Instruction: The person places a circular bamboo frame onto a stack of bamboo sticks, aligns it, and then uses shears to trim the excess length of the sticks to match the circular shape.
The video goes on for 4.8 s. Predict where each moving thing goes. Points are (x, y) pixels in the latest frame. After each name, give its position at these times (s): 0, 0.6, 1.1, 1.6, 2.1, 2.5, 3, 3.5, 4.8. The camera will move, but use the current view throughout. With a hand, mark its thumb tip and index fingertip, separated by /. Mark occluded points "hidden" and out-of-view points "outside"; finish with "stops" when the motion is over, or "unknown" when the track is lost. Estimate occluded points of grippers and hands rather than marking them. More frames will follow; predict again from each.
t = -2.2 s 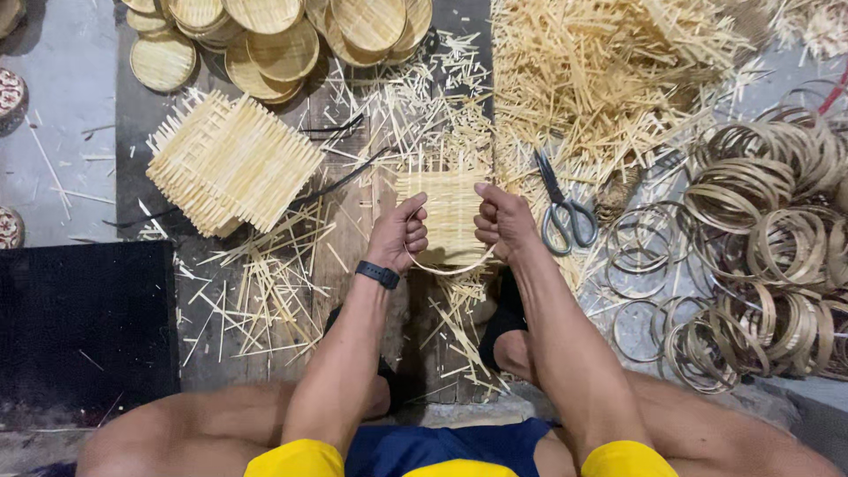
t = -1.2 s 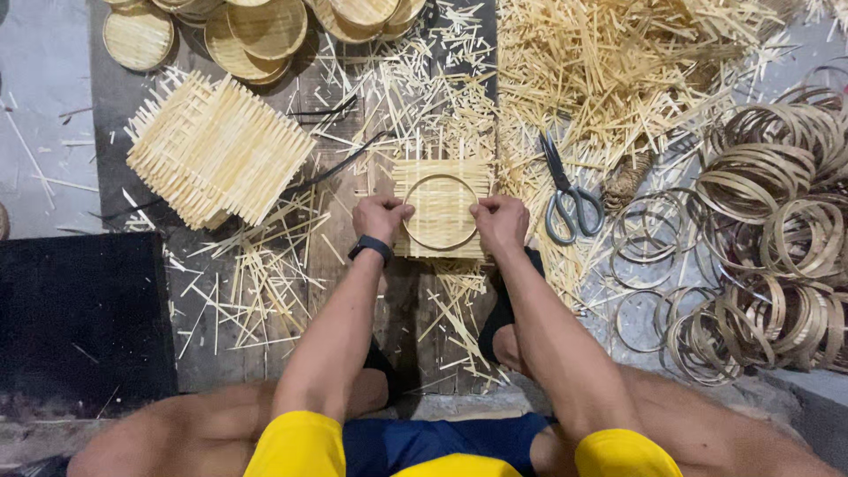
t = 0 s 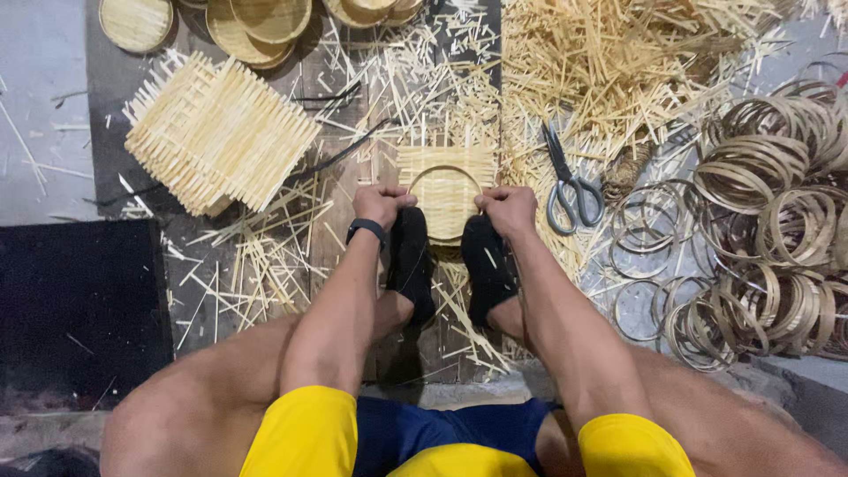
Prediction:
thin circular bamboo ring: (444, 203) (450, 203) (445, 211) (443, 211) (440, 209) (437, 199) (445, 186) (452, 186) (453, 195)
woven bamboo stick mat: (445, 193) (445, 193) (445, 193) (445, 193) (450, 208) (452, 189) (457, 176) (466, 175) (470, 181)
large metal shears: (566, 182) (566, 182) (566, 182) (566, 182) (566, 182) (545, 186) (541, 230) (523, 198) (502, 186)
round wooden template with block handle: hidden hidden hidden hidden (444, 199) (445, 196) (449, 184) (458, 184) (461, 191)
left hand: (411, 200)/(402, 196) (451, 165)/(451, 160) (447, 170)/(442, 174) (440, 168)/(436, 173) (446, 241)/(454, 231) (434, 218)/(454, 175) (453, 201)/(436, 159) (460, 207)/(448, 160) (472, 206)/(451, 167)
right hand: (479, 199)/(486, 194) (439, 229)/(439, 249) (472, 184)/(480, 196) (499, 157)/(510, 171) (569, 220)/(579, 224) (546, 226)/(556, 210) (522, 249)/(537, 246) (524, 221)/(541, 211) (512, 207)/(534, 196)

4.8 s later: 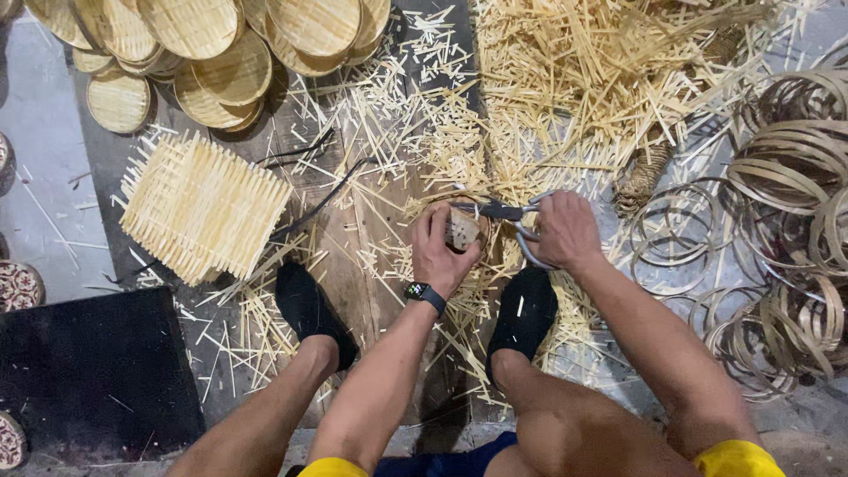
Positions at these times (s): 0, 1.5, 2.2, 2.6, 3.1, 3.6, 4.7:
large metal shears: (510, 215) (504, 219) (513, 218) (508, 215) (503, 218) (566, 188) (560, 191)
left hand: (475, 243)/(446, 205) (459, 253)/(450, 215) (466, 250)/(431, 216) (457, 261)/(451, 219) (458, 261)/(463, 226) (433, 220)/(429, 213) (427, 255)/(435, 254)
right hand: (531, 230)/(557, 214) (526, 236)/(545, 217) (527, 233)/(555, 219) (527, 230)/(549, 208) (522, 235)/(548, 215) (562, 228)/(591, 205) (480, 255)/(484, 260)

